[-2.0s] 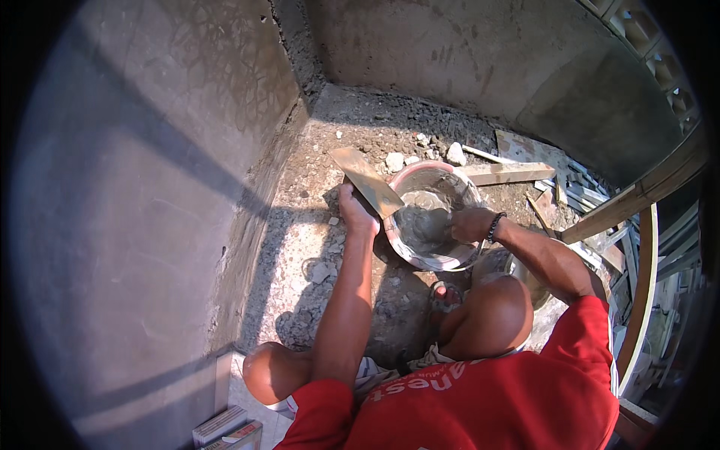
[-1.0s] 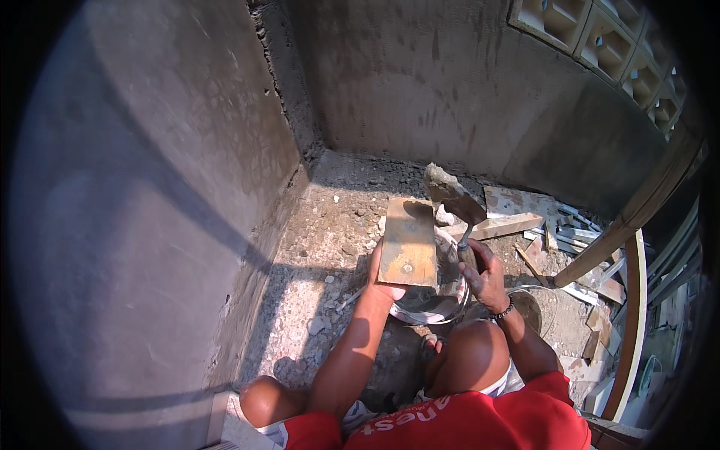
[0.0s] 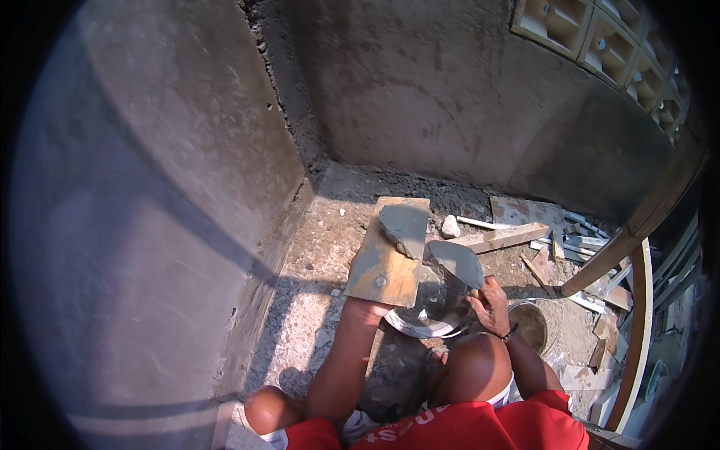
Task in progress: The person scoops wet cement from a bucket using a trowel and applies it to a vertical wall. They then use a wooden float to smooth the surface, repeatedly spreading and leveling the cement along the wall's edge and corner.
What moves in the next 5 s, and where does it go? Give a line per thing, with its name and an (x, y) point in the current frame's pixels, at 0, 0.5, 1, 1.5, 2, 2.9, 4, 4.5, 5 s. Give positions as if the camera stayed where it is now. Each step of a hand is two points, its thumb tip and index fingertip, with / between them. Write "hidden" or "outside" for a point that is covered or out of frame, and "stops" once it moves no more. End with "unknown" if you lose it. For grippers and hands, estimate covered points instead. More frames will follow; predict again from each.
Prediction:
wooden plastering float: (389, 252) (406, 265) (386, 234) (346, 129) hidden hidden hidden hidden hidden
metal trowel with wooden handle: (460, 265) (443, 235) (442, 297) hidden hidden hidden hidden hidden hidden
left hand: (374, 245)/(394, 226) (395, 248)/(416, 233) (353, 234)/(377, 219) (299, 131)/(349, 111) unknown
right hand: (472, 301)/(477, 283) (491, 252)/(470, 266) (462, 303)/(468, 299) (422, 158)/(376, 170) unknown

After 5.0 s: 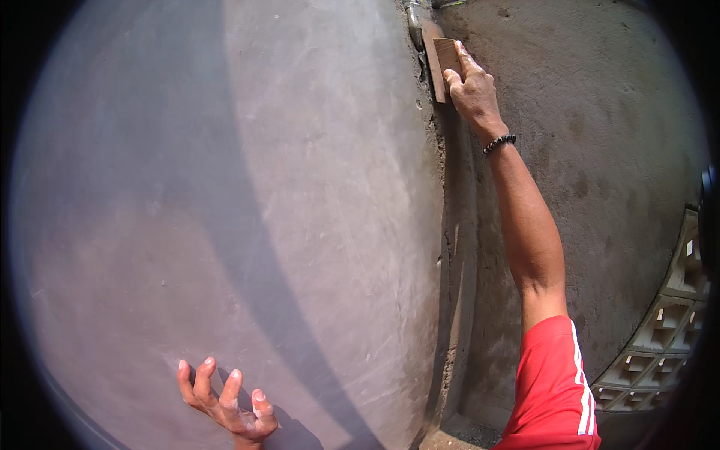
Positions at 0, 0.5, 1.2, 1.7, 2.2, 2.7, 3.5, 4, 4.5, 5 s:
wooden plastering float: (439, 64) (475, 154) (401, 65) (437, 26) (465, 25) (448, 110) (441, 29) (384, 63) (411, 77) (446, 82)
right hand: (450, 71)/(459, 42) (481, 170)/(494, 139) (422, 79)/(422, 52) (451, 34)/(461, 16) (473, 36)/(479, 16) (463, 121)/(470, 94) (448, 34)/(456, 17) (407, 75)/(404, 39) (427, 90)/(431, 56) (462, 90)/(467, 64)

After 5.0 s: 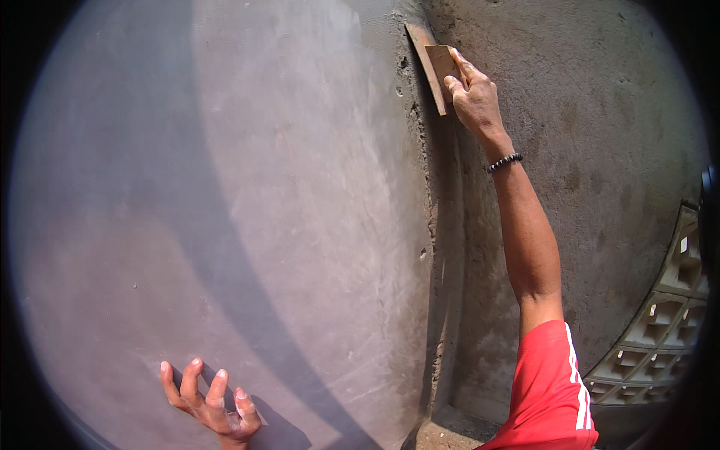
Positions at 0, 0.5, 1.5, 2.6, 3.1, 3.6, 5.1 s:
wooden plastering float: (432, 70) (484, 189) (397, 19) (363, 22) (385, 9) outside (481, 125)
right hand: (449, 78)/(454, 51) (494, 201)/(506, 171) (424, 24)/outside (395, 29)/outside (407, 14)/outside outside (493, 141)/(499, 114)

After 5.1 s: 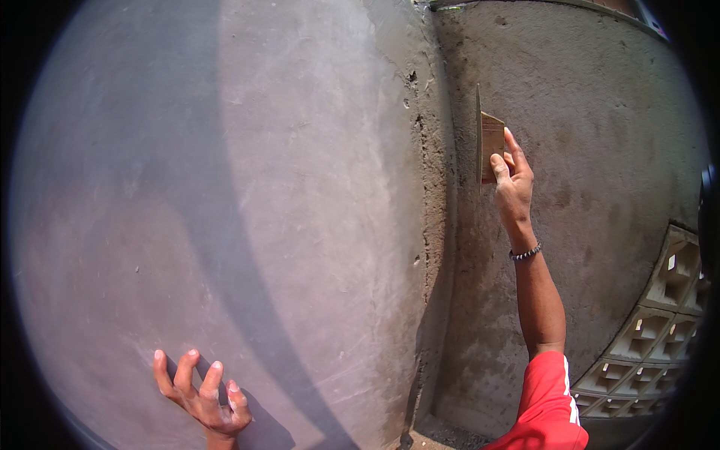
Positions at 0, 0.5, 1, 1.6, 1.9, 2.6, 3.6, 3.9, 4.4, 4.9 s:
wooden plastering float: (486, 141) (393, 123) (377, 144) (441, 76) (455, 209) (443, 42) (414, 96) (443, 205) (393, 163) (439, 115)
right hand: (496, 157)/(504, 131) (429, 131)/(428, 95) (417, 157)/(421, 113) (459, 82)/(461, 57) (467, 225)/(475, 195) (457, 48)/(464, 27) (445, 105)/(436, 73) (465, 211)/(459, 180) (423, 186)/(434, 146) (460, 125)/(466, 98)

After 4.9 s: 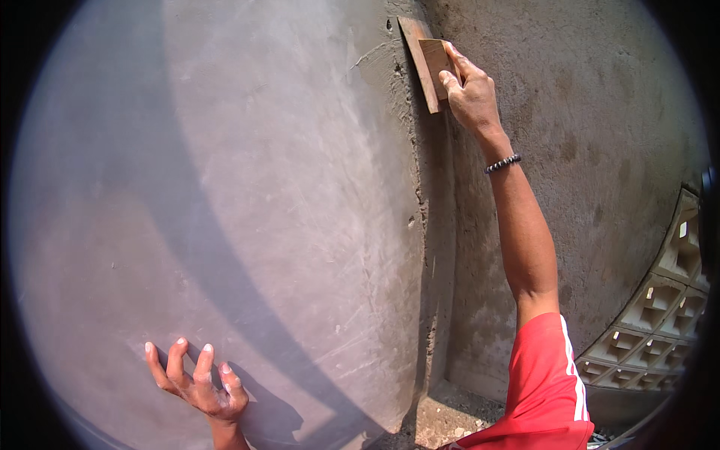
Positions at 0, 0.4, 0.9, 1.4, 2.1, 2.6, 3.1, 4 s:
wooden plastering float: (425, 65) (455, 238) (421, 55) (438, 128) (448, 167) (481, 145) (417, 115) outside
right hand: (449, 75)/(453, 47) (468, 248)/(476, 221) (444, 72)/(446, 41) (453, 153)/(462, 119) (461, 183)/(468, 152) (488, 165)/(500, 137) (433, 133)/(439, 92) outside

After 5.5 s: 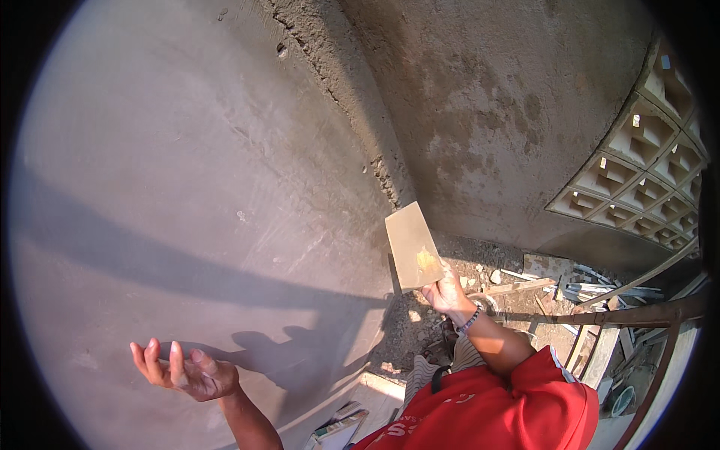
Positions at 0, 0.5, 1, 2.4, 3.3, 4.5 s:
wooden plastering float: (413, 245) (424, 330) (407, 359) (423, 357) (445, 322) (445, 317)
left hand: (199, 355)/(185, 343) (407, 339)/(418, 327) (397, 360)/(405, 356) (414, 353)/(421, 352) (433, 318)/(442, 316) (434, 311)/(445, 306)
right hand: (429, 256)/(417, 245) (443, 334)/(431, 332) (475, 354)/(478, 351) (471, 332)/(475, 331) (469, 333)/(478, 320) (478, 325)/(479, 319)

